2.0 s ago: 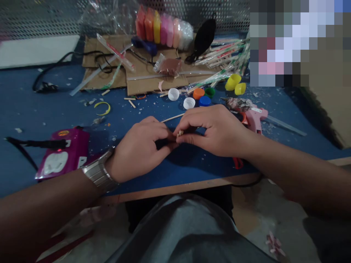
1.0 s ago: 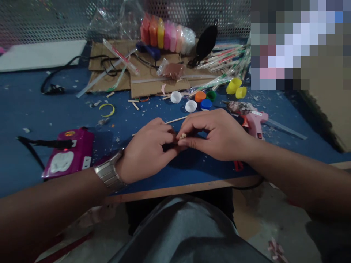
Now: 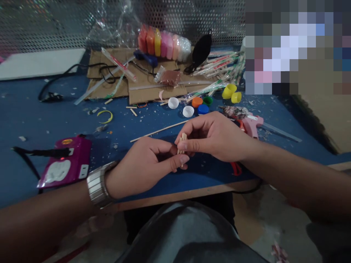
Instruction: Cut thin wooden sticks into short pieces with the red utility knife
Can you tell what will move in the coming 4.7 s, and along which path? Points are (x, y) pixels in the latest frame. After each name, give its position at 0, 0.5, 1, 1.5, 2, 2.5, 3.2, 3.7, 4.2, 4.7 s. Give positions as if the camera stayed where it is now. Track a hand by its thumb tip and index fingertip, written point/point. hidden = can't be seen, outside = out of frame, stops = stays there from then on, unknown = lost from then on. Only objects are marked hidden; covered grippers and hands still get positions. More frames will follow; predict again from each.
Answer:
bundle of short wooden sticks: (183, 148) (183, 149) (183, 147) (185, 147) (185, 150) (185, 153) (178, 154) (179, 149) (186, 157) (192, 175)
red utility knife: (235, 165) (235, 165) (235, 165) (235, 165) (235, 165) (235, 165) (223, 150) (216, 137) (215, 148) (217, 154)
left hand: (189, 157)/(186, 168) (193, 160)/(190, 168) (189, 169)/(194, 161) (190, 165)/(184, 149) (188, 175)/(197, 169) (186, 179)/(198, 174) (182, 174)/(191, 169) (188, 169)/(194, 162) (192, 180)/(198, 176) (187, 190)/(198, 190)
right hand: (171, 158)/(183, 149) (169, 155)/(183, 146) (170, 149)/(183, 141) (171, 150)/(184, 143) (173, 157)/(185, 151) (174, 159)/(181, 152) (206, 135)/(208, 122) (198, 135)/(193, 132) (188, 150)/(181, 145) (190, 166)/(195, 167)

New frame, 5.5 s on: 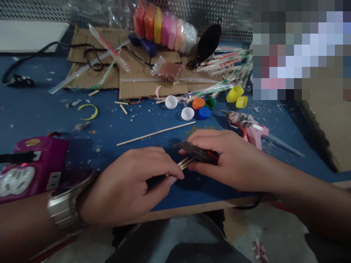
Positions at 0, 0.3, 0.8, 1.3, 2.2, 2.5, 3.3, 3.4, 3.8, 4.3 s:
bundle of short wooden sticks: (183, 165) (182, 166) (178, 160) (176, 157) (178, 159) (178, 159) (174, 159) stops
left hand: (173, 173)/(185, 181) (172, 170)/(186, 178) (172, 160)/(174, 161) (168, 158)/(172, 150) (169, 159)/(169, 162) (169, 159)/(168, 160) (169, 161)/(167, 161) (168, 160)/(166, 162) (165, 161)/(158, 163) (160, 159)/(159, 168)
right hand: (187, 165)/(187, 164) (189, 165)/(191, 168) (193, 159)/(201, 165) (193, 155)/(204, 162) (194, 159)/(202, 161) (194, 157)/(202, 161) (196, 156)/(203, 162) (195, 156)/(201, 162) (187, 156)/(200, 162) (190, 155)/(202, 164)

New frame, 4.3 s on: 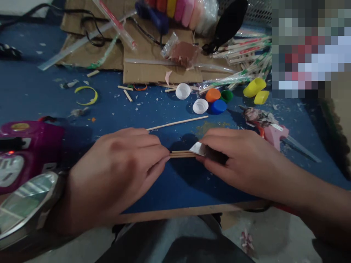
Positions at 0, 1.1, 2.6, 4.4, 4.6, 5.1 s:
bundle of short wooden sticks: (182, 154) (180, 155) (182, 155) (188, 154) stops
red utility knife: (220, 158) (221, 159) (222, 158) (246, 153) (241, 140) (232, 144)
left hand: (170, 155)/(166, 164) (164, 149)/(164, 156) (166, 153)/(166, 160) (175, 168)/(181, 165) (173, 166)/(181, 167) (180, 170)/(180, 168)
right hand: (200, 152)/(215, 163) (204, 155)/(204, 163) (205, 155)/(212, 165) (221, 132)/(213, 146) (217, 136)/(215, 145) (219, 143)/(206, 115)

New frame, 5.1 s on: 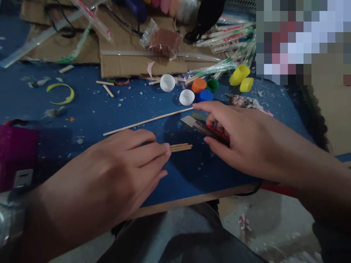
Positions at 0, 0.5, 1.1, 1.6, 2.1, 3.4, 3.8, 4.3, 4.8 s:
red utility knife: (219, 134) (221, 169) (206, 196) (207, 195) (205, 195) (231, 215) (220, 218) (200, 200) (201, 197)
left hand: (166, 164)/(170, 163) (169, 170)/(170, 165) (168, 180)/(165, 169) (175, 191)/(158, 178) (174, 197)/(157, 177) (167, 179)/(161, 172) (179, 196)/(163, 174) (185, 204)/(162, 174) (183, 203)/(161, 177)
right hand: (207, 134)/(192, 107) (218, 165)/(203, 145) (206, 186)/(192, 151) (204, 186)/(192, 150) (205, 184)/(189, 149) (215, 177)/(189, 157) (207, 179)/(185, 163) (198, 181)/(183, 149) (203, 183)/(187, 151)

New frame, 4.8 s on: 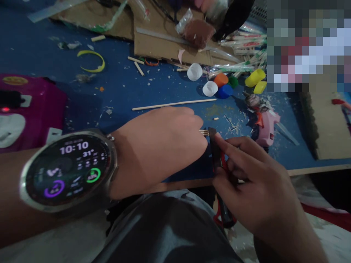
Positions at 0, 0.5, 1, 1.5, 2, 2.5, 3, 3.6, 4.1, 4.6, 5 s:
red utility knife: (220, 175) (215, 174) (218, 176) (220, 170) (221, 171) (223, 178) (219, 174) (226, 191) (225, 186) (221, 184) (227, 182)
left hand: (205, 179)/(183, 155) (212, 183)/(184, 155) (211, 183)/(186, 155) (213, 173)/(186, 154) (213, 170)/(185, 155) (194, 150)/(183, 152) (189, 141)/(182, 150) (191, 142)/(180, 153) (186, 143)/(176, 152) (189, 147)/(178, 153) (185, 140)/(179, 151)
right hand: (221, 164)/(208, 135) (215, 168)/(206, 137) (211, 177)/(209, 135) (217, 173)/(211, 129) (219, 172)/(211, 130) (220, 169)/(211, 131) (219, 171)/(211, 132) (226, 191)/(222, 149) (223, 185)/(218, 143) (219, 184)/(211, 141) (223, 183)/(219, 140)

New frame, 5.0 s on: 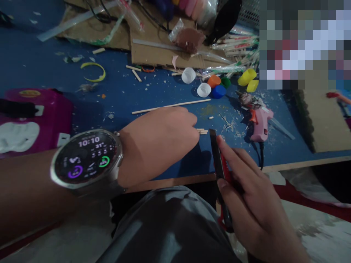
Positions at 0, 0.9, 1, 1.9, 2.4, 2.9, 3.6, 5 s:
red utility knife: (222, 176) (214, 173) (213, 172) (215, 173) (215, 180) (233, 178) (225, 172) (213, 173)
left hand: (181, 139)/(176, 150) (191, 146)/(176, 150) (196, 153)/(178, 150) (191, 147)/(177, 150) (184, 144)/(174, 150) (179, 137)/(179, 142) (186, 138)/(186, 143) (190, 140)/(179, 144)
right hand: (219, 177)/(213, 137) (214, 171)/(206, 134) (213, 170)/(206, 132) (214, 173)/(206, 136) (216, 182)/(206, 143) (229, 182)/(223, 140) (225, 182)/(218, 135) (213, 178)/(206, 138)

